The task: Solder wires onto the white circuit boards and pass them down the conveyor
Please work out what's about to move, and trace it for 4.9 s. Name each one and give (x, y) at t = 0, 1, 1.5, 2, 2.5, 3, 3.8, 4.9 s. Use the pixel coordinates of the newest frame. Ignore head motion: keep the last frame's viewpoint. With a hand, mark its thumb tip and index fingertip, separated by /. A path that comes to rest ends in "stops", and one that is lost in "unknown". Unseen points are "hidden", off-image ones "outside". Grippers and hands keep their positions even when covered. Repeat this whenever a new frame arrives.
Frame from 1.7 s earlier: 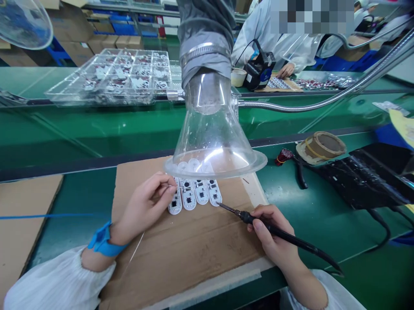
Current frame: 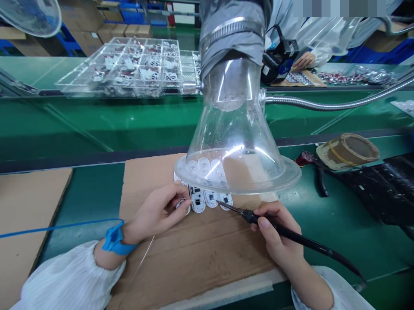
black soldering iron: (270, 225) (265, 227) (260, 227) (256, 229) (255, 228) (255, 230) (254, 229) (243, 228)
thin solder wire: (164, 216) (165, 217) (159, 218) (158, 218) (157, 218) (157, 218) (157, 219) (147, 217)
left hand: (186, 199)/(183, 205) (186, 202)/(186, 208) (177, 206)/(177, 211) (178, 205)/(179, 210) (178, 206)/(180, 209) (178, 206)/(179, 210) (178, 206)/(180, 210) (164, 212)/(162, 217)
right hand: (255, 217)/(255, 216) (249, 221)/(249, 218) (247, 217)/(245, 218) (242, 221)/(242, 220) (241, 221)/(241, 220) (240, 222)/(240, 222) (238, 225)/(237, 221) (228, 222)/(227, 221)

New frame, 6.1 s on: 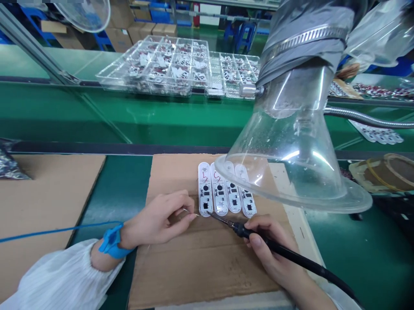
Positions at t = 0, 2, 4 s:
black soldering iron: (266, 240) (341, 234) outside
brown cardboard work sheet: (213, 229) (223, 211) (211, 198)
white oval circuit board: (205, 189) (210, 172) (173, 122)
white oval circuit board: (219, 189) (224, 171) (182, 126)
white oval circuit board: (232, 187) (238, 170) (194, 122)
white oval circuit board: (245, 190) (253, 174) (204, 122)
left hand: (190, 213)/(190, 217) (155, 181)/(160, 180) (206, 177)/(200, 176)
right hand: (249, 232)/(248, 229) (317, 229)/(316, 216) outside

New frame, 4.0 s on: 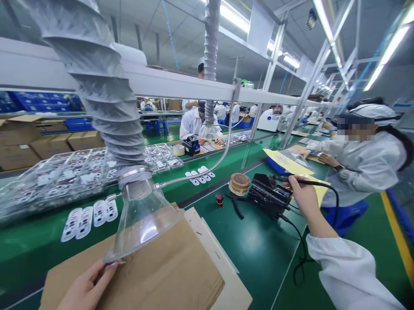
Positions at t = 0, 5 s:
brown cardboard work sheet: (139, 280) (117, 292)
left hand: (122, 259)/(122, 262) outside
right hand: (289, 173)/(289, 180) (174, 241)/(175, 235)

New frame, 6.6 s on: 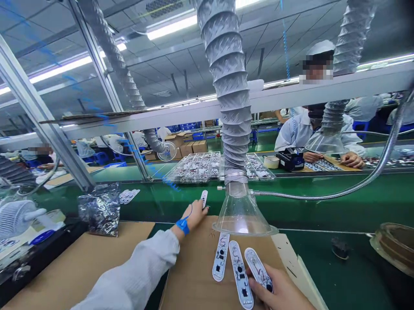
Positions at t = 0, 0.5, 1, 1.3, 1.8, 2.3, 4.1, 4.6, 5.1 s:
thin solder wire: hidden hidden hidden hidden hidden hidden (184, 285) (182, 265) (182, 266)
white oval circuit board: (204, 200) (199, 200) (213, 260) (216, 266) (211, 267) stops
white oval circuit board: (221, 256) (221, 256) (221, 256) (221, 256) (218, 255) (218, 258) (223, 268) stops
white oval circuit board: (260, 271) (256, 270) (252, 268) (251, 271) (245, 267) (246, 261) (249, 273) stops
left hand: (208, 211)/(203, 210) (201, 205)/(197, 205) (214, 264)/(209, 263) (218, 270)/(213, 267) (219, 299)/(223, 275) (219, 297)/(220, 287) (216, 261)/(211, 270) (210, 242)/(206, 249) (211, 234)/(205, 239)

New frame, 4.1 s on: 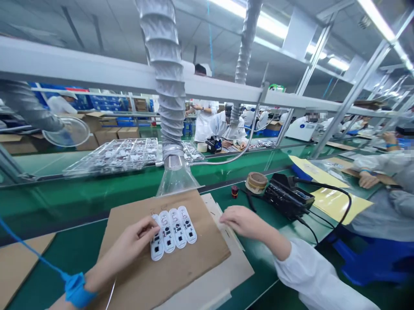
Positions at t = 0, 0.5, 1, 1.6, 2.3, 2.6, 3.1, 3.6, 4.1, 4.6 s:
black soldering iron: (299, 180) (280, 181) (264, 182) (214, 196) (211, 203) (210, 203) (212, 203) (207, 205) (209, 205) (202, 207)
thin solder wire: (124, 260) (120, 247) (119, 249) (127, 235) (130, 234) (131, 233) (129, 234) (129, 233) (124, 231) (123, 234)
left hand: (160, 224)/(155, 235) (153, 213)/(148, 223) (152, 207)/(147, 215) (145, 215)/(137, 224) (144, 217)/(140, 224) (146, 217)/(140, 225) (144, 217)/(140, 224) (145, 217)/(140, 225) (139, 215)/(134, 221) (140, 215)/(136, 222)

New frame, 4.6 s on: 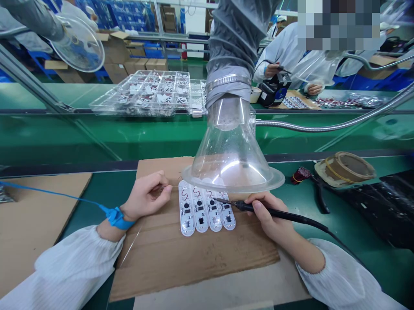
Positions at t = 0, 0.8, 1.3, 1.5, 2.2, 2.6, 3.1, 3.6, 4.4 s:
black soldering iron: (263, 209) (258, 211) (257, 210) (259, 208) (245, 210) (247, 213) (240, 213) (256, 215) (238, 210)
thin solder wire: (149, 205) (149, 207) (148, 207) (141, 207) (140, 208) (139, 208) (138, 209) (144, 193) (132, 206)
left hand: (169, 185)/(164, 193) (168, 184)/(162, 193) (170, 187)/(164, 194) (162, 184)/(156, 193) (162, 189)/(157, 198) (161, 189)/(155, 198) (161, 189)/(156, 198) (158, 189)/(150, 195) (154, 189)/(147, 198)
right hand: (252, 199)/(247, 205) (248, 201)/(243, 206) (243, 200)/(240, 206) (248, 197)/(244, 203) (235, 202)/(230, 205) (237, 205)/(232, 206) (230, 205)/(226, 207) (241, 203)/(234, 207) (228, 200)/(225, 204)

